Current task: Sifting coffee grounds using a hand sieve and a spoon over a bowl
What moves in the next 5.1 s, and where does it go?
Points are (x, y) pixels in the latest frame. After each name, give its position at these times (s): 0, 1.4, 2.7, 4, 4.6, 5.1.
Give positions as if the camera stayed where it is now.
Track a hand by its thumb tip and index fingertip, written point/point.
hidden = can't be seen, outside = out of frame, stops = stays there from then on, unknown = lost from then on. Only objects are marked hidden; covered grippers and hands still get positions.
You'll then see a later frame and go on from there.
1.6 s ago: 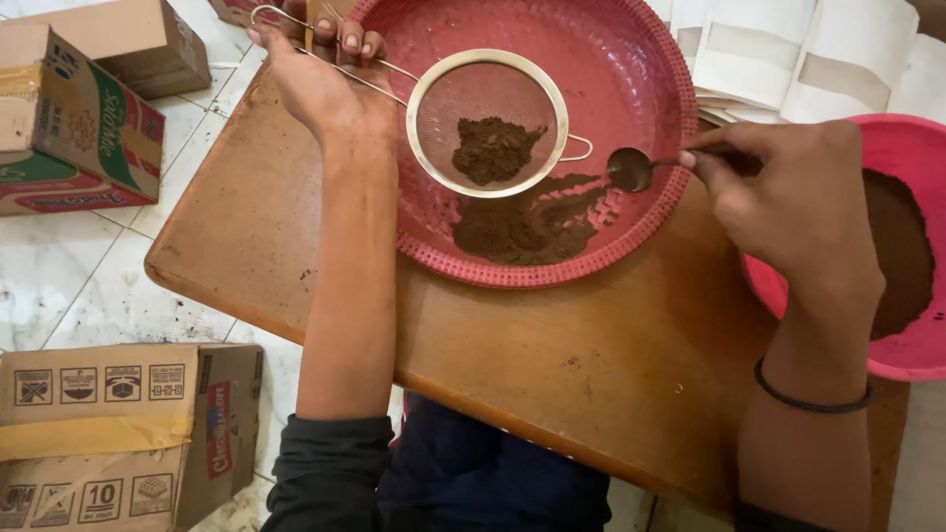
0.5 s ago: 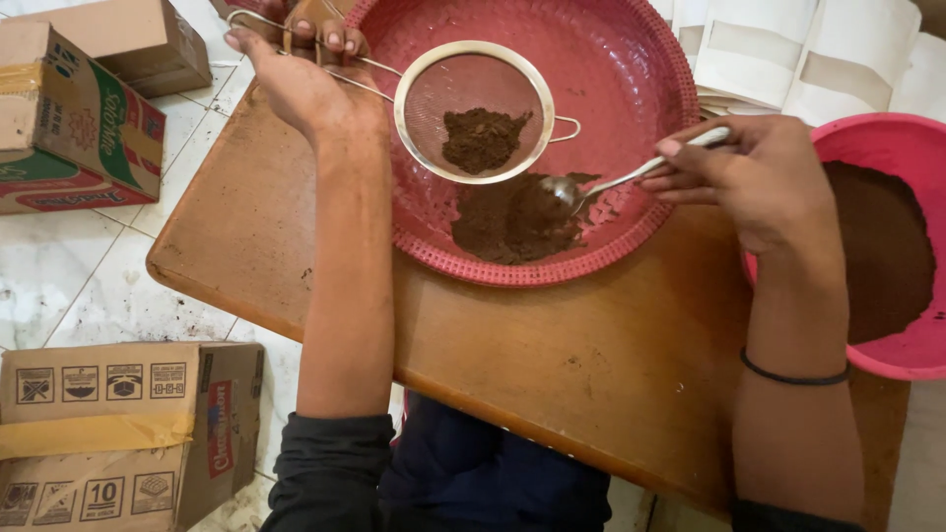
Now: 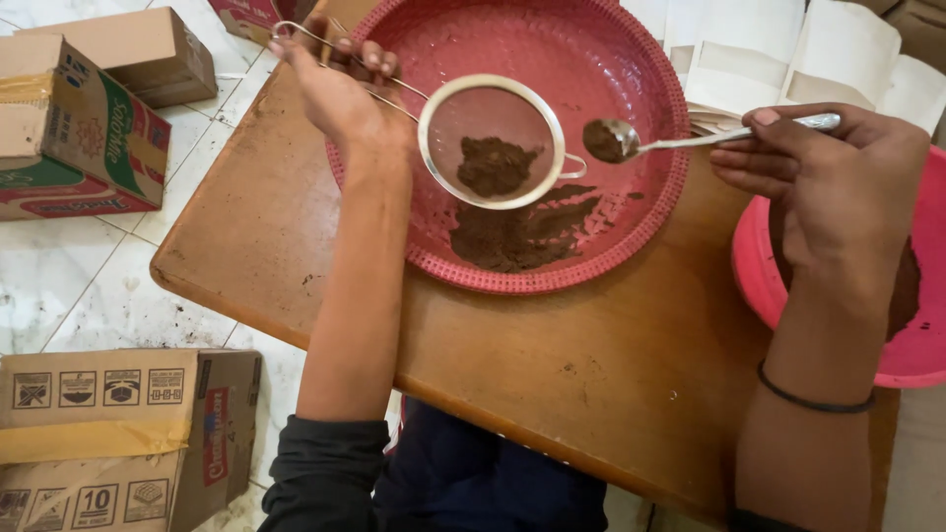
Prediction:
metal hand sieve: (491, 142) (509, 154) (489, 145) (538, 125) (746, 231) (781, 288)
metal spoon: (680, 143) (571, 151) (611, 234) stops
bright pink plastic bowl: (902, 273) (902, 273) (902, 273) (838, 324) (832, 337) (832, 337)
left hand: (281, 40)/(327, 13) (301, 37)/(349, 21) (280, 38)/(321, 23) (288, 41)/(345, 4) (590, 34)/(657, 32) (862, 43)/(908, 62)
right hand: (749, 110)/(755, 127) (633, 227)/(603, 217) (704, 342)/(733, 278) (721, 465)/(738, 399) outside/(932, 501) outside

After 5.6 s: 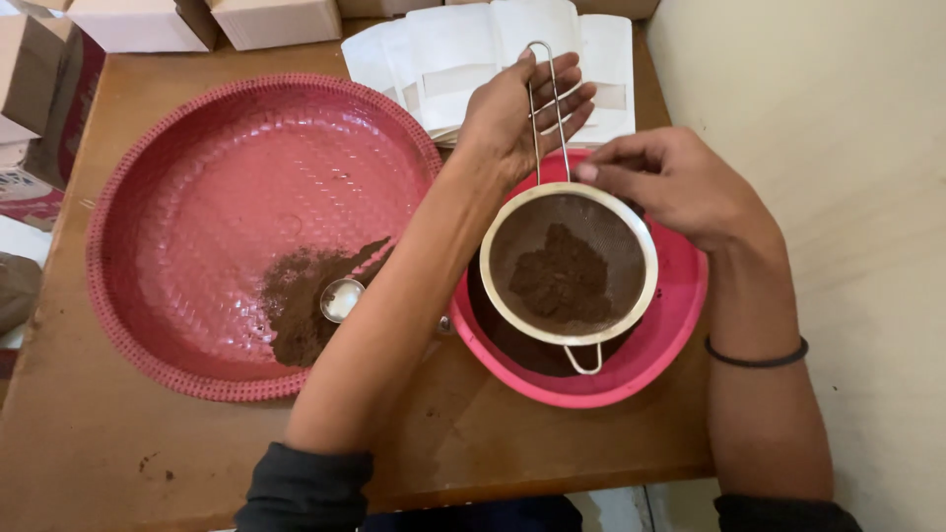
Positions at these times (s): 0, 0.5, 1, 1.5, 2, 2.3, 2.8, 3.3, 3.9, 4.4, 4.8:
metal hand sieve: (568, 263) (550, 294) (575, 250) (554, 233) (551, 221) (536, 209) (548, 213) (580, 213) (577, 219) (577, 229) (569, 227)
left hand: (528, 54)/(574, 59) (570, 76)/(610, 96) (461, 146)/(461, 205) (476, 242)/(480, 295) (472, 238)/(484, 285) (445, 217)/(452, 272) (448, 195)/(440, 233) (450, 218)/(441, 189) (447, 254)/(426, 276) (451, 362)/(457, 327) (471, 396)/(461, 343)
right hand: (577, 171)/(569, 171) (578, 220)/(573, 226) (646, 210)/(641, 204) (627, 214)/(624, 212) (630, 225)/(629, 223) (690, 236)/(722, 197) (665, 238)/(647, 206) (697, 237)/(661, 183) (688, 249)/(665, 190) (688, 246)/(654, 188) (670, 245)/(641, 189)

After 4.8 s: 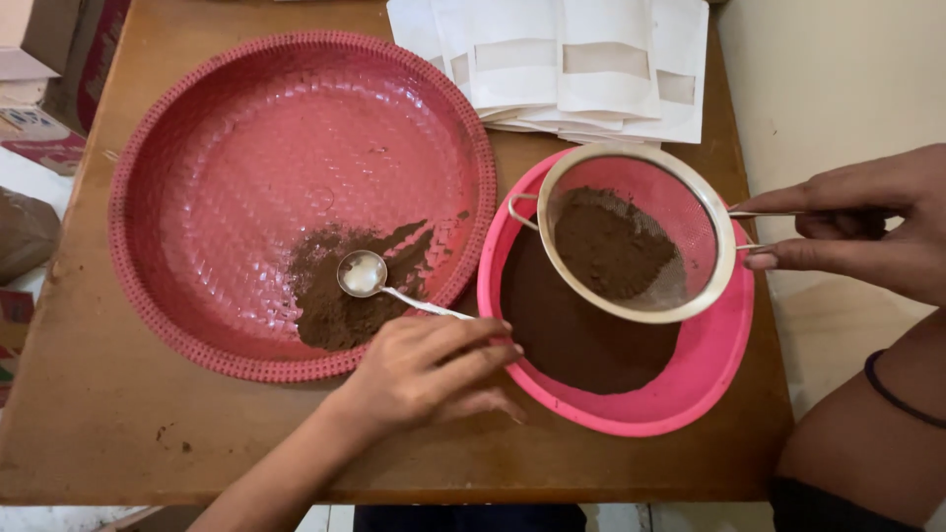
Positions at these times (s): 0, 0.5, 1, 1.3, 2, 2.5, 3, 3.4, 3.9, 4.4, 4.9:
metal hand sieve: (636, 232) (640, 237) (645, 237) (636, 223) (622, 196) (606, 202) (605, 195) (614, 187) (620, 183) (612, 185) (614, 202)
left hand: (517, 407)/(512, 350) (520, 388)/(512, 348) (514, 381)/(506, 338) (506, 376)/(512, 336) (494, 356)/(498, 320) (496, 366)/(489, 316) (513, 377)/(503, 332) (493, 344)/(494, 309) (491, 337)/(481, 299) (506, 367)/(493, 315) (525, 412)/(513, 345)
right hand: (753, 264)/(726, 199) (767, 271)/(739, 201) (769, 267)/(739, 202) (763, 263)/(741, 198) (749, 244)/(728, 179) (734, 244)/(712, 186) (734, 239)/(713, 180) (734, 232)/(714, 173) (740, 236)/(725, 169) (731, 235)/(720, 170) (742, 245)/(720, 182)

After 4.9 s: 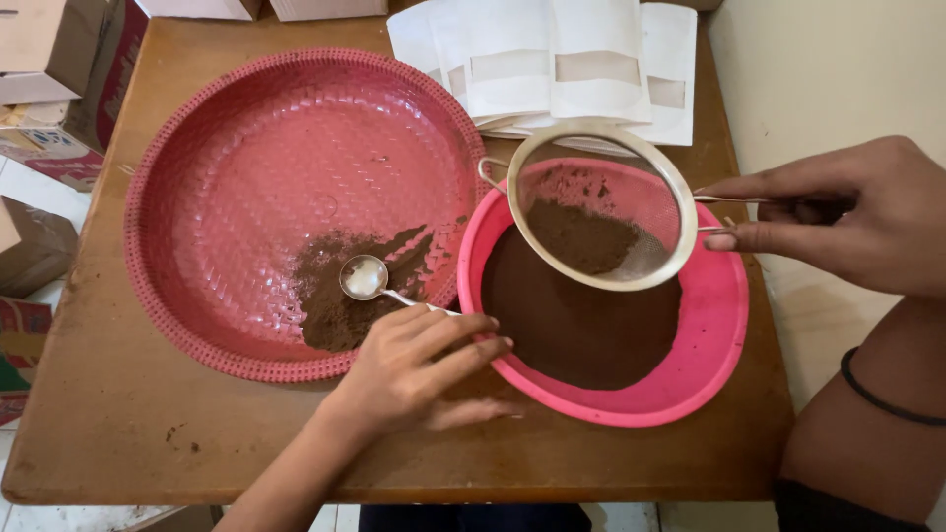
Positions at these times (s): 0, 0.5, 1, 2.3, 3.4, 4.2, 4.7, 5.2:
metal hand sieve: (602, 205) (604, 194) (600, 208) (599, 195) (604, 188) (597, 199) (589, 192) (582, 211)
left hand: (517, 409)/(504, 343) (503, 390)/(494, 335) (525, 412)/(511, 354) (500, 384)/(487, 327) (525, 412)/(507, 357) (514, 391)/(491, 325) (515, 406)/(498, 355) (491, 380)/(469, 322)
right hand: (725, 243)/(702, 184) (727, 242)/(706, 186) (735, 244)/(702, 195) (717, 241)/(707, 181) (719, 238)/(710, 178) (710, 243)/(698, 184) (703, 239)/(691, 186) (702, 248)/(671, 196)

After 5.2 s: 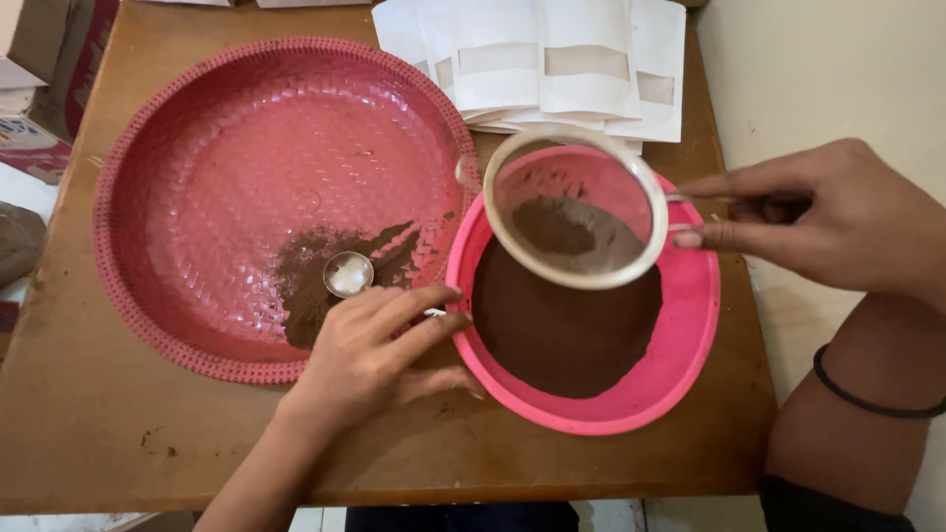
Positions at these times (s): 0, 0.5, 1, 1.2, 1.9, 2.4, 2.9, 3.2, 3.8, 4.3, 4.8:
metal hand sieve: (575, 205) (568, 206) (575, 206) (575, 205) (577, 199) (581, 180) (591, 187) (618, 177) (638, 176) (637, 173) (631, 206)
left hand: (481, 378)/(458, 318) (475, 381)/(450, 313) (490, 394)/(468, 325) (491, 393)/(471, 325) (490, 394)/(468, 325) (490, 391)/(466, 326) (494, 397)/(468, 329) (491, 390)/(468, 330) (492, 394)/(471, 331) (496, 393)/(473, 332) (504, 397)/(478, 334)
right hand: (695, 245)/(664, 192) (686, 248)/(664, 192) (699, 235)/(668, 187) (703, 239)/(669, 185) (699, 236)/(672, 182) (693, 228)/(684, 166) (704, 234)/(701, 172) (730, 221)/(728, 165) (744, 221)/(740, 170) (743, 219)/(738, 165) (746, 244)/(729, 185)

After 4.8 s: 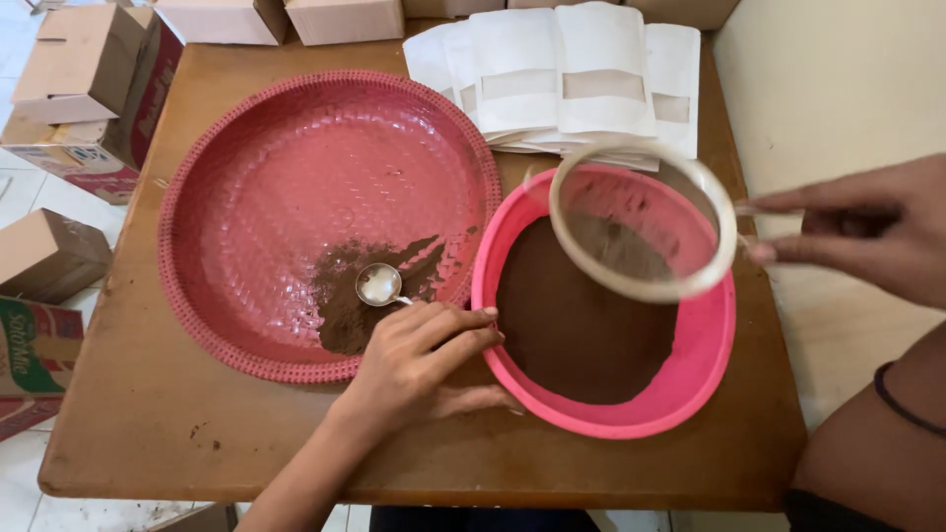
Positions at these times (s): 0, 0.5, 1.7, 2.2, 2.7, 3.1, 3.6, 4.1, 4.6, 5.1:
metal hand sieve: (643, 219) (644, 221) (355, 220) (349, 254) (331, 256) (354, 258) (353, 239) (353, 262) (356, 252) (362, 211)
bright pink plastic bowl: (603, 300) (627, 295) (666, 274) stops
left hand: (521, 396)/(497, 336) (525, 375)/(531, 345) (107, 191)/(166, 196) (119, 255)/(157, 216) (197, 236)/(205, 201) (174, 281)/(214, 211) (183, 302)/(218, 219) (180, 302)/(218, 219) (184, 309)/(215, 223) (179, 295)/(210, 221)
right hand: (755, 253)/(737, 198) (763, 266)/(755, 200) (484, 307)/(481, 300) (472, 310)/(459, 272) (438, 326)/(414, 270) (463, 332)/(433, 265) (450, 322)/(429, 252) (446, 335)/(421, 271) (443, 335)/(427, 266) (451, 300)/(446, 246)

